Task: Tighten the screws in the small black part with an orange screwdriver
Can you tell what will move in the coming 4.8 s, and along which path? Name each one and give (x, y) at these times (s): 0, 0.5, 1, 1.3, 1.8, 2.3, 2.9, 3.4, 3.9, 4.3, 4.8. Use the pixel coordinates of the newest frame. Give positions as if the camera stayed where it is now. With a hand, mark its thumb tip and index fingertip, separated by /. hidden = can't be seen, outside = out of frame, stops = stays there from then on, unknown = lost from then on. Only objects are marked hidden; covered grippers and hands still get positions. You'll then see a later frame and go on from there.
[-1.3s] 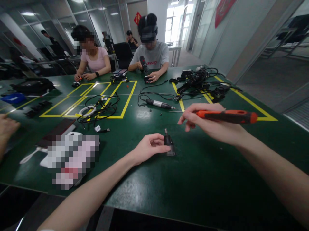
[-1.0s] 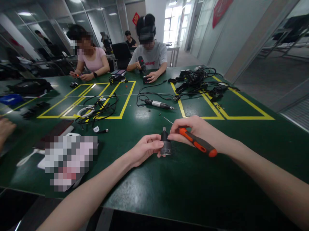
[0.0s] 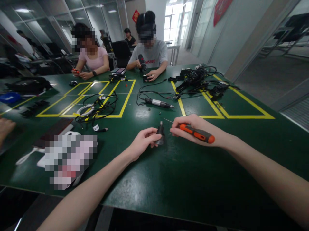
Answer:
orange and black screwdriver: (193, 132) (185, 128) (185, 127) (187, 125) (193, 121) (192, 116) (183, 116) (180, 119) (176, 119) stops
small black part: (161, 133) (151, 127) (151, 128) (155, 132) (157, 135) (162, 139) (164, 141) stops
left hand: (163, 136)/(162, 136) (155, 132)/(153, 127) (155, 133)/(153, 127) (157, 138)/(158, 130) (160, 142)/(160, 136) (161, 146)/(164, 140) (164, 148)/(165, 140) (163, 148)/(164, 142) (164, 149)/(162, 144) (166, 148)/(165, 141) (167, 150)/(164, 144)
right hand: (169, 132)/(176, 136) (172, 130)/(171, 130) (167, 132)/(166, 135) (166, 132)/(169, 139) (170, 134)/(179, 133) (177, 118)/(185, 124) (174, 126)/(177, 127) (170, 128)/(173, 127) (167, 130)/(173, 129) (168, 133)/(173, 132) (170, 133)/(169, 134)

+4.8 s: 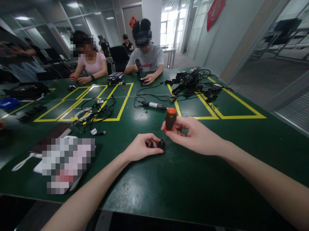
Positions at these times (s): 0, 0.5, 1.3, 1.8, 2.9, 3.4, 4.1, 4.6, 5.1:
orange and black screwdriver: (169, 121) (174, 125) (176, 125) (176, 125) (179, 128) (175, 126) (178, 128) (175, 126) (173, 122)
left hand: (164, 152)/(161, 146) (162, 153)/(160, 145) (162, 151)/(163, 143) (163, 152)/(164, 145) (163, 151)/(164, 145) (162, 152)/(162, 145) (160, 148)/(163, 144) (156, 145)/(162, 142) (158, 145)/(164, 143)
right hand: (165, 135)/(164, 135) (166, 137)/(162, 136) (169, 139)/(163, 134) (167, 138)/(162, 133) (167, 140)/(166, 134) (163, 144)/(170, 138) (167, 146)/(170, 139) (168, 146)/(168, 137) (166, 138)/(167, 137)

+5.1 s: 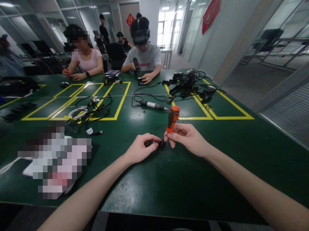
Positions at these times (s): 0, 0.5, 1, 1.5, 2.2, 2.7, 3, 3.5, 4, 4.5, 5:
orange and black screwdriver: (172, 122) (183, 130) (179, 140) (185, 133) (185, 133) (181, 131) (190, 132) (180, 130) (181, 131) (182, 131) (186, 134)
left hand: (157, 145)/(162, 143) (157, 143)/(162, 143) (152, 140)/(158, 141) (154, 143)/(157, 144) (164, 154)/(163, 145) (164, 153)/(162, 147) stops
right hand: (166, 137)/(166, 137) (168, 139)/(172, 141) (169, 144)/(168, 150) (170, 141)/(170, 144) (172, 142)/(173, 141) (171, 140)/(170, 142) (172, 139)/(174, 140) (172, 140)/(171, 141) (173, 140)/(170, 143) (173, 139)/(170, 142) (169, 142)/(172, 143)

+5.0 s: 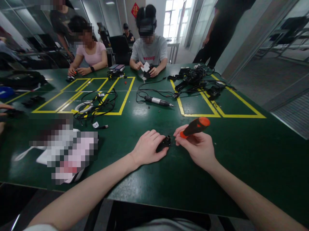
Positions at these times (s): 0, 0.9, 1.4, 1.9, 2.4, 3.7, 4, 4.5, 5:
orange and black screwdriver: (191, 130) (194, 126) (185, 126) (190, 126) (189, 126) (187, 132) (188, 124) (194, 126) (188, 125)
left hand: (166, 147)/(164, 142) (169, 150)/(166, 140) (165, 143)/(167, 136) (165, 144)/(166, 141) (168, 151)/(163, 144) (164, 149)/(164, 145) (164, 149)/(164, 145) (166, 147)/(169, 137) (166, 147)/(169, 143)
right hand: (173, 137)/(176, 139) (174, 135)/(179, 136) (175, 135)/(176, 135) (173, 136)/(177, 138) (176, 135)/(177, 137) (174, 140)/(175, 141) (179, 134)/(174, 138) stops

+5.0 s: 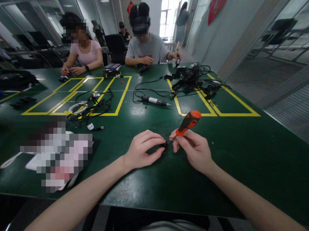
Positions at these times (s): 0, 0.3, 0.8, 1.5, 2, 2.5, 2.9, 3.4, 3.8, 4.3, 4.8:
orange and black screwdriver: (185, 126) (188, 130) (187, 125) (189, 127) (185, 122) (185, 127) (190, 131) (189, 128) (184, 128) (185, 130) (188, 128)
right hand: (176, 135)/(171, 140) (175, 139)/(174, 141) (177, 136)/(171, 136) (176, 137)/(175, 136) (177, 135)/(170, 134) (175, 136)/(173, 139) stops

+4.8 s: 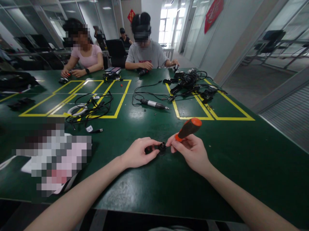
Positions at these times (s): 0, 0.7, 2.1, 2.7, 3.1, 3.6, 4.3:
left hand: (157, 152)/(162, 147) (156, 153)/(165, 140) (157, 149)/(163, 148) stops

